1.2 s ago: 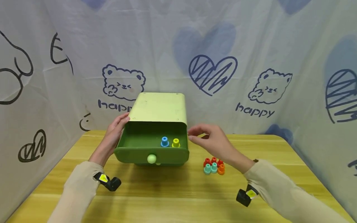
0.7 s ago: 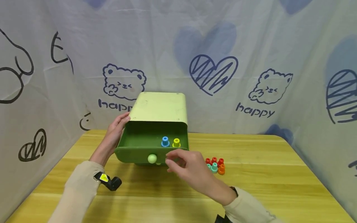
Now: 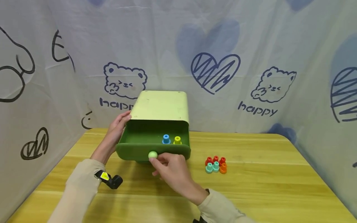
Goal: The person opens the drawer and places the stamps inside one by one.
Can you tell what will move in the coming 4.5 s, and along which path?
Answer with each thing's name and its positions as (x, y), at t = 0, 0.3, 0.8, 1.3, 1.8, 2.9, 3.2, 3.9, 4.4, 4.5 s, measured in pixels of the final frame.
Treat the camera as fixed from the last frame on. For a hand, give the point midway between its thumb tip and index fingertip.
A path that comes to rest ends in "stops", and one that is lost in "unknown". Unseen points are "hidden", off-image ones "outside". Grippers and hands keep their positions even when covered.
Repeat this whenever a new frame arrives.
green drawer with round knob: (153, 149) (153, 145) (156, 133) (157, 126) stops
green drawer with round knob: hidden (152, 152) (152, 152) (152, 152) (152, 152) (153, 143) (154, 143) (157, 151) (156, 157) (157, 159)
right hand: (151, 158) (150, 154) (153, 141) (155, 133) (155, 132) (158, 149) (159, 150) (155, 158) (155, 164) (155, 166)

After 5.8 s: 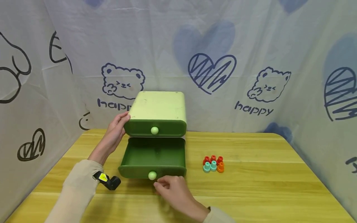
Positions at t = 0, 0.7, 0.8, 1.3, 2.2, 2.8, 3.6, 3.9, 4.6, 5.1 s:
orange stamp: (220, 167) (220, 167) (220, 167) (220, 167) (221, 167) (221, 167) (221, 163) (220, 160) (208, 154) (200, 152)
right hand: (154, 180) (188, 169) (199, 163) (218, 157) (217, 163) (218, 163) (218, 159) (216, 156) (206, 150) (198, 149)

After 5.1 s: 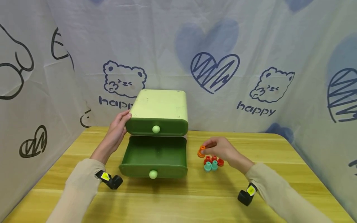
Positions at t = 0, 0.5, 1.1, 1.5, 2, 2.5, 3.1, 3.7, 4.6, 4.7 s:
orange stamp: (201, 152) (199, 148) (184, 147) (173, 152) (164, 155) (162, 155) stops
right hand: (199, 148) (195, 145) (182, 144) (171, 150) (163, 152) (161, 151) (162, 151) (173, 146) (206, 151) (209, 153)

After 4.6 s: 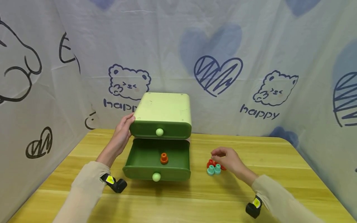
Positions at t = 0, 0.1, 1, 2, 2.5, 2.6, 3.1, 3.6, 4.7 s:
turquoise stamp: (218, 169) (218, 169) (218, 169) (217, 172) (217, 171) (217, 169) (215, 165) (212, 162) (192, 157)
right hand: (209, 154) (212, 156) (214, 166) (214, 169) (214, 167) (214, 165) (212, 160) (209, 157) (190, 153)

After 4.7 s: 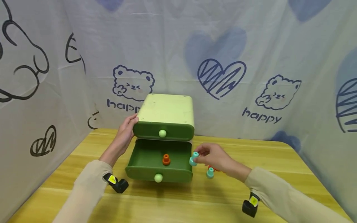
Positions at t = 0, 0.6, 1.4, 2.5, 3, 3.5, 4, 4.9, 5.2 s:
turquoise stamp: (194, 159) (182, 155) (176, 159) (175, 163) stops
right hand: (192, 155) (182, 153) (175, 156) (175, 157) (184, 153) (200, 152) (211, 159) (208, 167) (208, 168)

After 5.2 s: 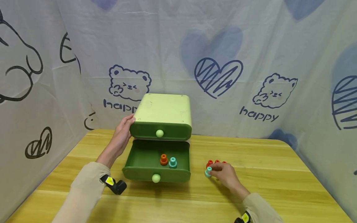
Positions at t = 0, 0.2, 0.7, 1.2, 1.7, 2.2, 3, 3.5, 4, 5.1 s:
turquoise stamp: (208, 172) (209, 173) (211, 169) (212, 164) (211, 162) (207, 162) (199, 155) (194, 155) (190, 151) (178, 153)
right hand: (205, 167) (206, 167) (208, 164) (209, 159) (209, 156) (204, 157) (196, 151) (191, 149) (186, 148) (176, 150)

